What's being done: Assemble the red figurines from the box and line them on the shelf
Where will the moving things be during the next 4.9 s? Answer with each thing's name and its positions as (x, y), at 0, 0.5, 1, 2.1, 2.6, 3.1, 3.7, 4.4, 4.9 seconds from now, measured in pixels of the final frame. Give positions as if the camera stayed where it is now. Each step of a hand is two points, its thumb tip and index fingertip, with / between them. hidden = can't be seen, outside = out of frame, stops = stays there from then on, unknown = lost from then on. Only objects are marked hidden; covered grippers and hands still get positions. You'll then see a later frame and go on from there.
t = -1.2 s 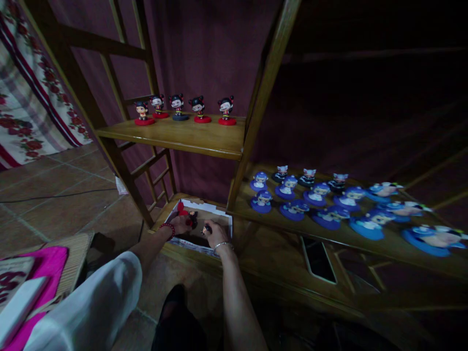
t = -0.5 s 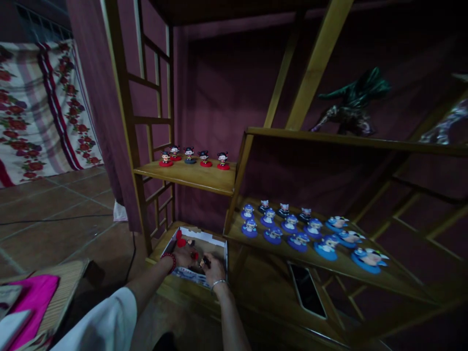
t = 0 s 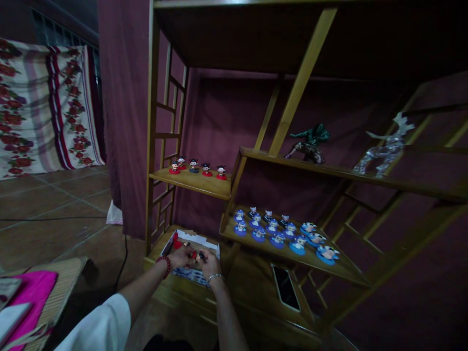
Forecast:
small black-haired doll figurine: (200, 257) (198, 256) (194, 259) (179, 289) (176, 303) (179, 311) (181, 287) (183, 249) (188, 246)
round red figurine base: (194, 255) (188, 259) (182, 269) (170, 297) (168, 308) (171, 318) (174, 298) (177, 260) (183, 257)
left hand: (196, 263)/(197, 257) (192, 266)/(192, 257) (182, 274)/(187, 264) (166, 305)/(178, 288) (162, 316)/(176, 294) (164, 325)/(178, 308) (169, 300)/(180, 289) (171, 261)/(181, 253) (178, 256)/(184, 250)
right hand: (199, 258)/(197, 250) (196, 260)/(193, 250) (192, 264)/(190, 251) (177, 298)/(174, 274) (173, 315)/(174, 282) (178, 321)/(173, 294) (181, 298)/(173, 277) (186, 257)/(178, 233) (188, 252)/(182, 233)

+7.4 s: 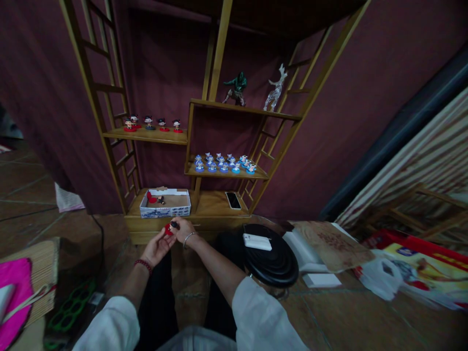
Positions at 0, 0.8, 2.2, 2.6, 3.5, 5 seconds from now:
small black-haired doll figurine: (173, 226) (172, 223) (174, 204) (175, 194) (175, 200) (174, 199)
round red figurine base: (169, 230) (168, 228) (171, 210) (171, 198) hidden (171, 199)
left hand: (166, 231)/(171, 228) (168, 229)/(172, 226) (170, 211)/(171, 209) (172, 200)/(170, 196) (173, 203)/(175, 202) (174, 205)/(176, 206)
right hand: (172, 230)/(169, 225) (172, 224)/(169, 219) (174, 206)/(171, 202) (175, 196)/(172, 193) (176, 199)/(174, 198) (174, 199)/(173, 200)

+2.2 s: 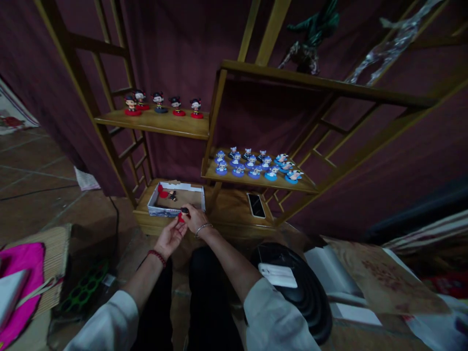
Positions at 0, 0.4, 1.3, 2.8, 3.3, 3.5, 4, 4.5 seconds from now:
small black-haired doll figurine: (184, 213) (187, 197) stops
round red figurine base: (181, 218) (181, 202) hidden (183, 198) stops
left hand: (179, 219)/(180, 218) (182, 204)/(181, 200) (184, 203)/(187, 201) (185, 206)/(188, 207) stops
right hand: (184, 215)/(180, 209) (186, 199)/(184, 195) (189, 197)/(186, 195) stops

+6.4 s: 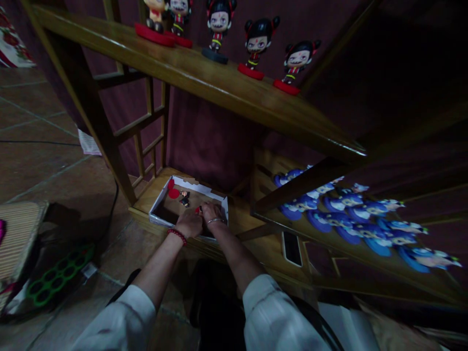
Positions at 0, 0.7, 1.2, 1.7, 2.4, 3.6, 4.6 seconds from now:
small black-haired doll figurine: (200, 210) (201, 209) (203, 210) (204, 209) (206, 206) stops
left hand: (198, 227)/(200, 227) (198, 225)/(200, 226) (198, 222)/(201, 219) (198, 206)/(200, 202) (200, 208)/(201, 205) (198, 204)/(199, 201) (199, 206)/(198, 201)

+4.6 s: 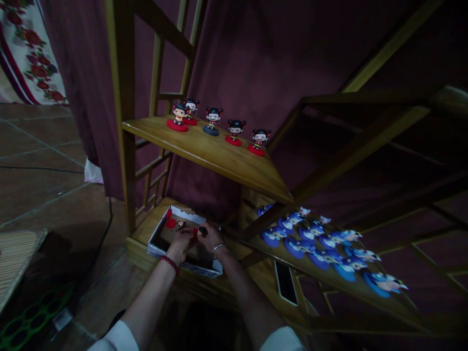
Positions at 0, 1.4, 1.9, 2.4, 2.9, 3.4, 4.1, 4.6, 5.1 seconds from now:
small black-haired doll figurine: (201, 232) (200, 258) (205, 226) (218, 149) (216, 131) (212, 125) stops
round red figurine base: (195, 234) (190, 267) (192, 237) (205, 168) (210, 145) (207, 138) stops
left hand: (194, 235)/(194, 231) (188, 269)/(187, 264) (182, 242)/(184, 231) (172, 184)/(191, 163) (190, 166)/(201, 138) (195, 175)/(205, 141) (194, 168)/(206, 142) (197, 168)/(207, 139) (193, 168)/(207, 142)
right hand: (200, 234)/(197, 231) (186, 279)/(195, 237) (188, 251)/(200, 205) (198, 181)/(210, 139) (206, 151)/(216, 120) (204, 142)/(210, 115) (202, 140)/(207, 118) (201, 139)/(206, 121) (202, 138)/(207, 123)

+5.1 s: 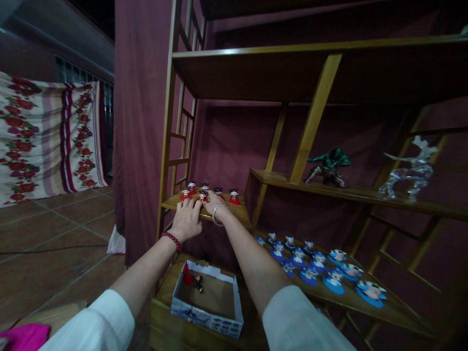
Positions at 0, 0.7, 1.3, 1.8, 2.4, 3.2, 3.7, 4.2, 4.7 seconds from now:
left hand: (198, 221)/(202, 206) (197, 221)/(202, 206) (193, 228)/(200, 208) (199, 255)/(201, 228) (210, 320)/(209, 301) (204, 309)/(209, 299) (203, 235)/(211, 223) (227, 223)/(226, 214) (227, 223)/(226, 215)
right hand: (200, 203)/(202, 194) (200, 203)/(203, 194) (210, 206)/(209, 197) (207, 262)/(200, 241) (213, 309)/(212, 306) (211, 309)/(207, 305) (211, 254)/(209, 264) (225, 204)/(224, 197) unknown

